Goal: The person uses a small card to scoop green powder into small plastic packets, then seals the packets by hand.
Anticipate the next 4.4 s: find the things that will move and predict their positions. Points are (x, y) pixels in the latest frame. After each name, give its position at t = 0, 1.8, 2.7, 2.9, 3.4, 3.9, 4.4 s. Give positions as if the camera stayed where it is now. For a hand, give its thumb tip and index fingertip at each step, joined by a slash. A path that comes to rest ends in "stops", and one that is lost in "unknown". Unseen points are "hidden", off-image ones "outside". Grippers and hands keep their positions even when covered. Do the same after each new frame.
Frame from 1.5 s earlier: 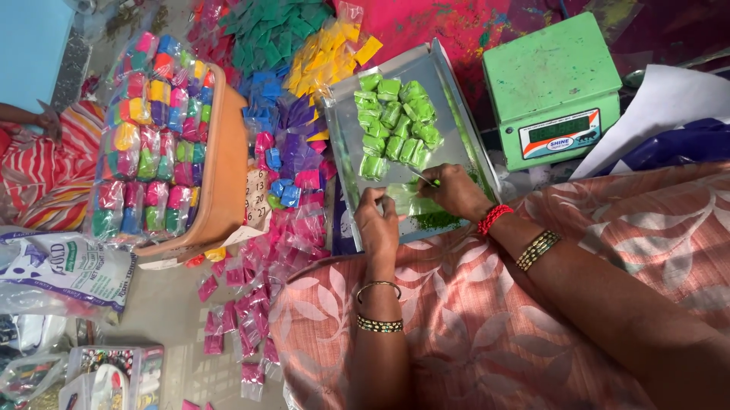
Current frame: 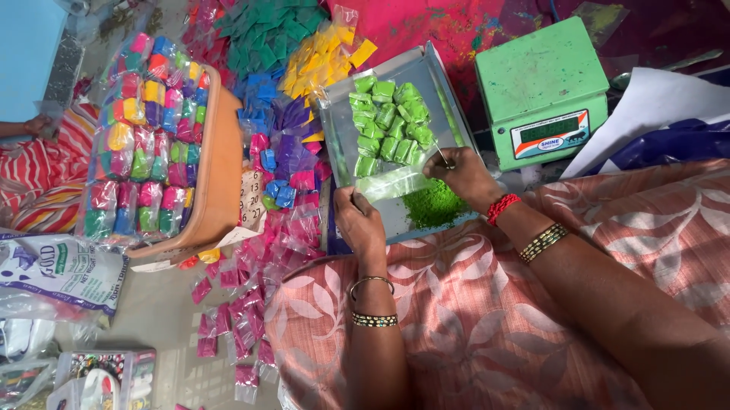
small metal blade tool: (443, 157) hidden (466, 173) stops
left hand: (357, 195)/(354, 192) (409, 195)/(400, 190) (416, 200)/(407, 193) (416, 200)/(407, 192) (413, 200)/(405, 192) (407, 183)/(392, 180) (394, 194)/(380, 167)

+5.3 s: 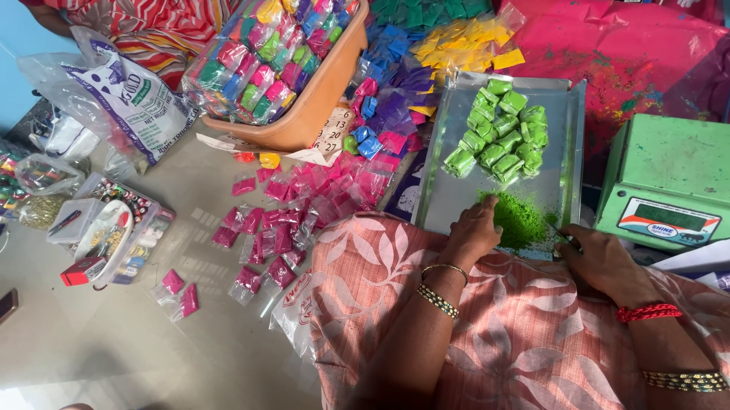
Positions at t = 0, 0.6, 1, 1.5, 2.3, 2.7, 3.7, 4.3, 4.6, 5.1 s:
green powder packet: (460, 163) (460, 163) (460, 163) (460, 163) (460, 163) (474, 171) (456, 151) (470, 167) (497, 161) (535, 184)
small metal blade tool: (566, 238) (564, 237) (565, 238) (568, 240) (561, 240) (557, 236) (557, 237) (550, 227) (563, 223) (558, 177)
left hand: (497, 230)/(493, 198) (496, 224)/(490, 202) (498, 223)/(490, 204) (502, 224)/(491, 205) (467, 169)/(448, 150) (462, 179)/(460, 157) (447, 145)/(454, 151) (465, 159)/(460, 145) (498, 174)/(489, 149) (537, 204)/(541, 171)
right hand: (560, 247)/(561, 229) (557, 247)/(558, 230) (558, 247)/(561, 228) (558, 247)/(561, 230) (557, 248)/(556, 232) (554, 248)/(554, 232) (554, 246)/(555, 232) (548, 234)/(549, 220) (551, 222)/(553, 215) (547, 192)/(554, 178)

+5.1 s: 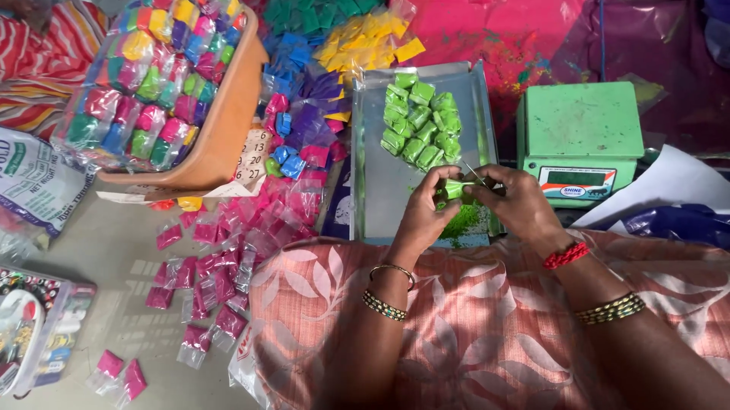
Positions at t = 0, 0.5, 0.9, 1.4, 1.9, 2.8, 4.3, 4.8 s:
green powder packet: (454, 188) (456, 178) (459, 175) (466, 180) (459, 201) (452, 198) (460, 188) (457, 192)
small metal blade tool: (476, 174) (485, 184) (496, 178) (512, 160) (510, 164) (507, 170) (469, 192) (463, 194)
left hand: (463, 204)/(459, 170) (457, 189)/(453, 170) (456, 188)/(454, 171) (471, 203)/(469, 179) (462, 203)/(464, 189) (454, 195)/(453, 190) (455, 183)/(453, 188) (453, 188)/(449, 192)
right hand: (468, 193)/(472, 175) (471, 187)/(471, 178) (470, 185)/(476, 176) (483, 176)/(484, 169) (471, 192)/(471, 182) (487, 185)/(492, 188) (474, 195)/(471, 215) (470, 196)/(474, 221)

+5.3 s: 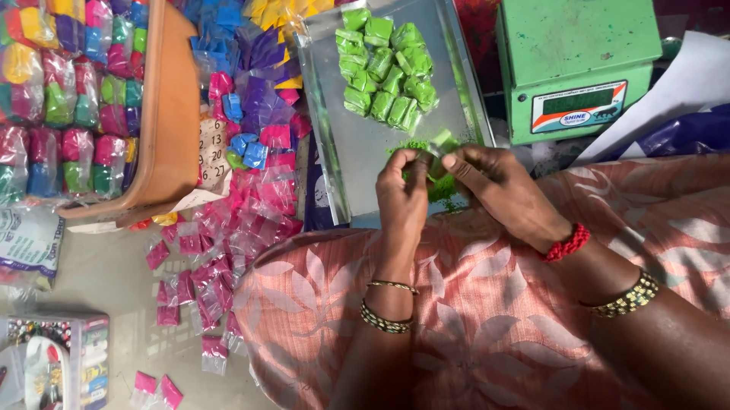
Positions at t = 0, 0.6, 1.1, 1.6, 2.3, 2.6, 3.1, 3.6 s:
green powder packet: (439, 156) (440, 156) (437, 161) (445, 169) (446, 166) (450, 168) (448, 168) (439, 163)
small metal blade tool: (438, 153) (449, 160) (457, 154) (479, 145) (477, 143) (487, 149) (477, 143) (511, 131)
left hand: (430, 161)/(438, 162) (430, 158)/(428, 155) (429, 161)/(426, 159) (437, 170)/(439, 160) (438, 168)/(442, 157) (438, 171)/(443, 162) (446, 171)/(442, 160) (421, 162)/(420, 153)
right hand: (451, 157)/(450, 181) (450, 174)/(458, 168) (454, 170)/(457, 167) (456, 160)/(459, 158) (454, 160)/(456, 160) (459, 161)/(457, 160) (461, 157)/(466, 157) (478, 140)/(479, 147)

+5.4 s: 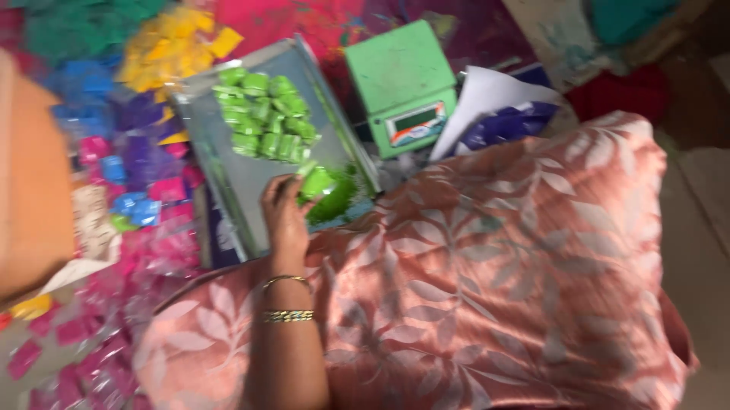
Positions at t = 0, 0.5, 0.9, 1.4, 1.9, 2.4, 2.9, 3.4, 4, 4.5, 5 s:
green powder packet: (316, 182) (316, 187) (317, 198) (318, 197) (317, 202) (317, 204) (317, 206) (321, 205) (318, 206) (322, 204) (317, 186)
small metal blade tool: hidden (321, 166) (323, 176) (332, 168) (331, 164) (328, 165) (330, 163) (337, 165) (328, 169) (344, 154) (350, 135)
left hand: (296, 178)/(296, 181) (301, 181)/(302, 182) (305, 182)/(306, 186) (314, 189)/(307, 181) (310, 184)/(308, 189) (307, 182)/(308, 184) (309, 183)/(310, 184) (314, 185)/(315, 183) (305, 180)/(311, 182) (315, 185)/(319, 189) (321, 194)/(308, 189)

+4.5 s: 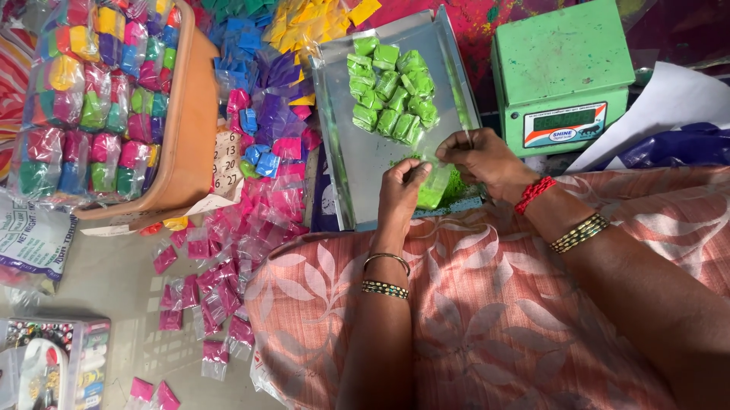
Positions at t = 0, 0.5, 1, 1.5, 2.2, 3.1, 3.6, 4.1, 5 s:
green powder packet: (431, 186) (430, 166) (424, 155) (406, 165) (415, 161) (412, 162) (411, 160) (413, 160) (407, 160)
small metal blade tool: (468, 138) (481, 118) (482, 127) (463, 141) (446, 146) (433, 155) (434, 152) (430, 150) (448, 130)
left hand: (428, 165)/(430, 170) (433, 176)/(419, 167) (395, 163)/(392, 161) (372, 161)/(375, 164) (398, 165)/(400, 158) (392, 166)/(394, 156) (387, 165)/(389, 156) (389, 170)/(393, 158) (395, 176)/(394, 176)
right hand: (441, 157)/(441, 157) (455, 140)/(453, 137) (455, 146)/(452, 138) (443, 166)/(439, 152) (427, 167)/(433, 155) (428, 169)/(433, 159) (427, 169)/(435, 158) (411, 166)/(411, 150) (419, 145)/(419, 143)

